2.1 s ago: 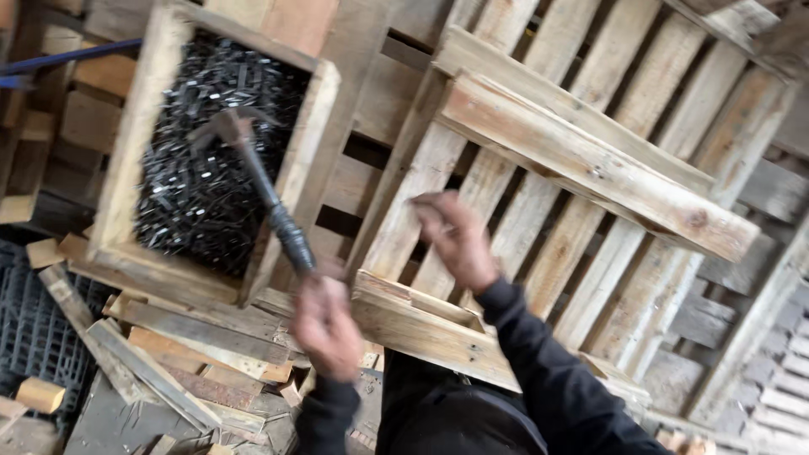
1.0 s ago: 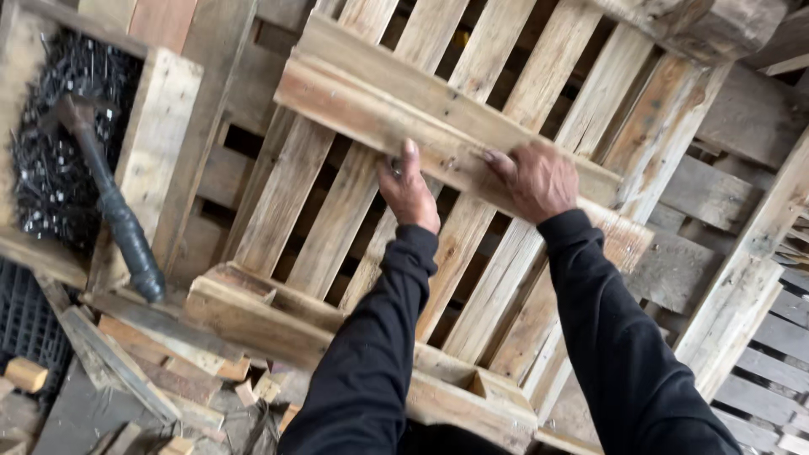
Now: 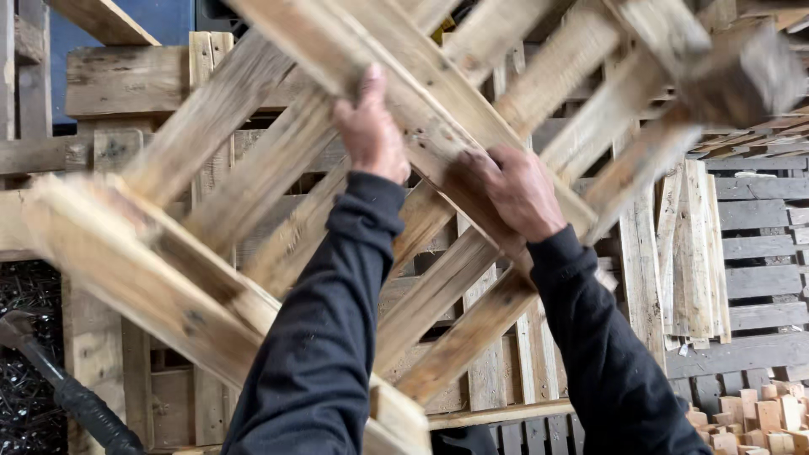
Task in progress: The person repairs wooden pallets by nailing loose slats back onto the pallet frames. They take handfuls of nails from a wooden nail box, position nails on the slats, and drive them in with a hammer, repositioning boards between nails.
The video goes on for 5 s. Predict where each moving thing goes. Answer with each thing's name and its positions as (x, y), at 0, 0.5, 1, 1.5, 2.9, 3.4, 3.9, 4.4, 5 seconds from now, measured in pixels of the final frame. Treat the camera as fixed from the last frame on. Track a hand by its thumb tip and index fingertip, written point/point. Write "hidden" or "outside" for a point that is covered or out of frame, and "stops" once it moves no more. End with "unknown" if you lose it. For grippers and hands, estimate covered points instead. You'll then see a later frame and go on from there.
claw hammer with black wrapped handle: (57, 377) (57, 377) (57, 377) (57, 377) (57, 377) (57, 377) (57, 377) (57, 366) (329, 442)
wooden pallet: (411, 158) (426, 189) (395, 205) (360, 212) (348, 312) (350, 300) (348, 250) stops
loose wooden slat: (442, 86) (523, 196) (425, 221) (380, 228) (344, 273) (350, 273) (355, 211) (348, 212) (348, 212)
left hand: (373, 71)/(356, 83) (535, 138)/(494, 150) (470, 182)/(430, 165) (372, 349)/(362, 321) (264, 425)/(240, 387) (260, 394)/(249, 403) (252, 314)/(242, 323) (115, 393)/(137, 388) outside
right hand: (470, 156)/(482, 169) (474, 245)/(465, 260) (348, 212)/(325, 209) (476, 338)/(472, 319) (467, 395)/(477, 371) (476, 401)/(488, 377) (472, 321)/(479, 302) (464, 312)/(474, 296) outside/(357, 441)

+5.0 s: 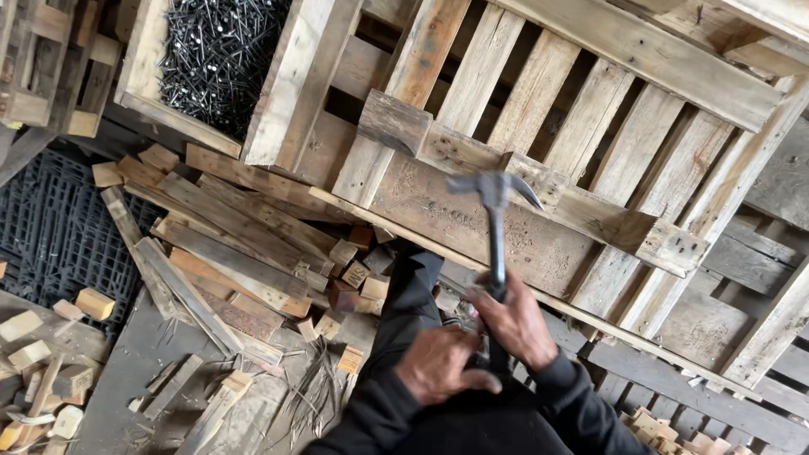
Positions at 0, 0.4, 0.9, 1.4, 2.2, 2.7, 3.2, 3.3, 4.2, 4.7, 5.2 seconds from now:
claw hammer with black wrapped handle: (497, 259) (503, 279) (462, 254) (477, 213) (492, 191) (452, 202) (476, 223) (481, 228) (473, 231) (477, 221) (446, 233)
left hand: (481, 371)/(449, 352) (425, 81)/(415, 91) (422, 88)/(412, 110) (419, 85)/(410, 103) (406, 87)/(403, 70) (401, 88)/(398, 66) (401, 91)/(399, 70) (401, 91)/(400, 70) (413, 94)/(414, 82) (408, 97)/(409, 87) (409, 94)/(410, 80)
right hand: (473, 292)/(481, 281) (511, 314)/(532, 316) (479, 270)/(497, 262) (478, 247)/(490, 259) (492, 210)/(476, 233) (457, 228)/(463, 245) (474, 255)/(485, 265) (481, 277)/(495, 282) (470, 265)/(489, 266) (466, 266)/(475, 273) (443, 272)/(447, 266)

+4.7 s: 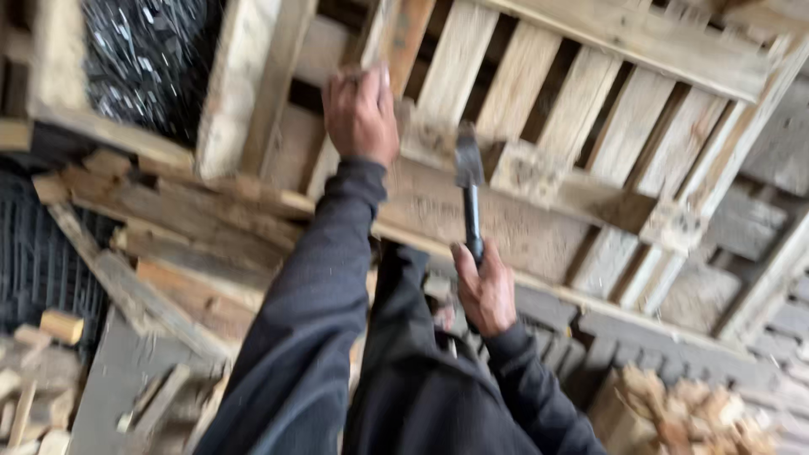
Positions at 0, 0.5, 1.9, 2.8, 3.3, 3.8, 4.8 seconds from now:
claw hammer with black wrapped handle: (471, 215) (437, 235) (537, 287) (609, 295) (619, 304) (610, 324) (563, 289)
left hand: (382, 79)/(382, 67) (383, 75)/(383, 58) (411, 95)/(422, 78) (539, 149)/(526, 142) (533, 145)/(535, 117) (533, 141)/(533, 115) (534, 146)/(532, 127)
right hand: (461, 261)/(471, 267) (438, 272)/(441, 264) (526, 310)/(513, 315) (573, 322)/(544, 323) (574, 310)/(561, 313) (565, 312)/(558, 306) (563, 318)/(580, 321)

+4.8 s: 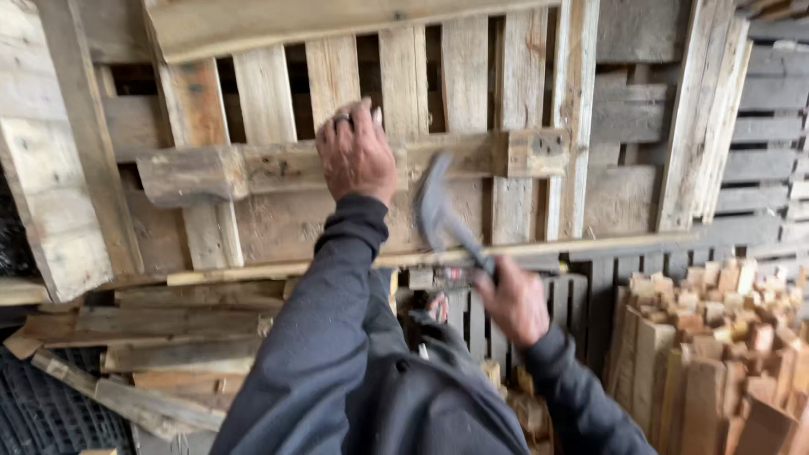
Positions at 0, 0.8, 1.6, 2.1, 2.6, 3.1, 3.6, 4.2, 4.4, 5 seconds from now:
claw hammer with black wrapped handle: (465, 240) (499, 213) (501, 246) (536, 218) (504, 194) (428, 171) stops
wooden pallet: (392, 70) (392, 70) (392, 70) (392, 70) (392, 70) (364, 56) (380, 127) (373, 78) stops
loose wooden slat: (354, 18) (354, 18) (354, 18) (354, 18) (354, 18) (354, 18) (354, 18) (373, 111) (372, 116) (363, 245)
left hand: (373, 117)/(363, 99) (372, 118)/(366, 107) (373, 125)/(366, 113) (374, 119)/(367, 106) (381, 118)/(372, 111) (398, 201)/(373, 132) (370, 264)/(371, 210) (342, 155)/(323, 92) (336, 145)/(326, 78) (328, 286)/(312, 219)
right hand: (472, 269)/(492, 264) (495, 242)/(513, 247) (486, 274)/(487, 265) (515, 251)/(503, 254) (495, 222)/(502, 238) (513, 136)/(524, 121) (491, 229)/(524, 208) (526, 100)/(553, 77) (537, 89)/(554, 71) (554, 234)/(552, 223)

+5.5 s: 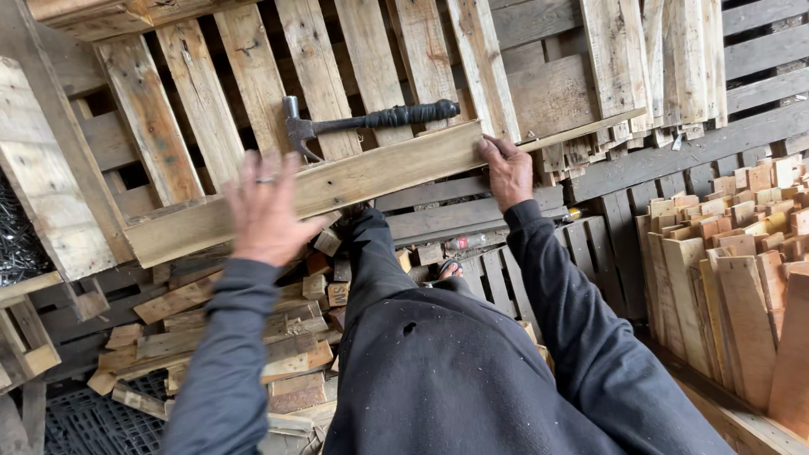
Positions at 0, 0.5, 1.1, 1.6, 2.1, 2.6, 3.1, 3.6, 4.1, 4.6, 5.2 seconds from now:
loose wooden slat: (310, 192) (308, 201) (310, 196) (191, 196) stops
handful of nails: hidden hidden hidden hidden hidden hidden outside outside outside (1, 200) outside
left hand: (330, 221)/(295, 156) (429, 198)/(417, 143) (435, 186)/(421, 126) (326, 199)/(307, 175) (11, 190)/(0, 189) (12, 198)/(2, 196) outside outside outside outside outside
right hand: (480, 137)/(479, 131) (481, 165)/(480, 160) (481, 148)/(482, 144) (336, 207)/(331, 198) (69, 190)/(53, 185) (19, 171)/outside outside outside outside outside outside

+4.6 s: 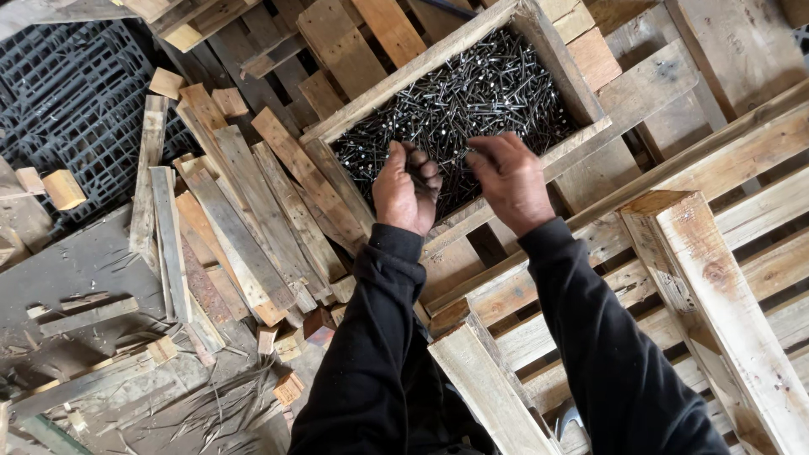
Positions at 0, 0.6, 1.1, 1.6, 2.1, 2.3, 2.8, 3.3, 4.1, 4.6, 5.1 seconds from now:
claw hammer with black wrapped handle: (569, 423) (569, 423) (569, 423) (569, 423) (569, 423) (569, 423) (569, 423) (553, 445) outside outside outside
handful of nails: (420, 174) (434, 167) (426, 208) (425, 202) (567, 372) (568, 427) outside outside outside outside outside
left hand: (394, 141)/(410, 149) (408, 131)/(431, 144) (406, 169)/(419, 174) (418, 156)/(427, 170) (574, 382)/(572, 384) (581, 441)/(581, 439) outside outside outside outside outside
right hand: (463, 163)/(462, 151) (465, 144)/(462, 133) (467, 155)/(476, 139) (487, 157)/(490, 156) (620, 393)/(604, 385) outside outside outside outside outside outside

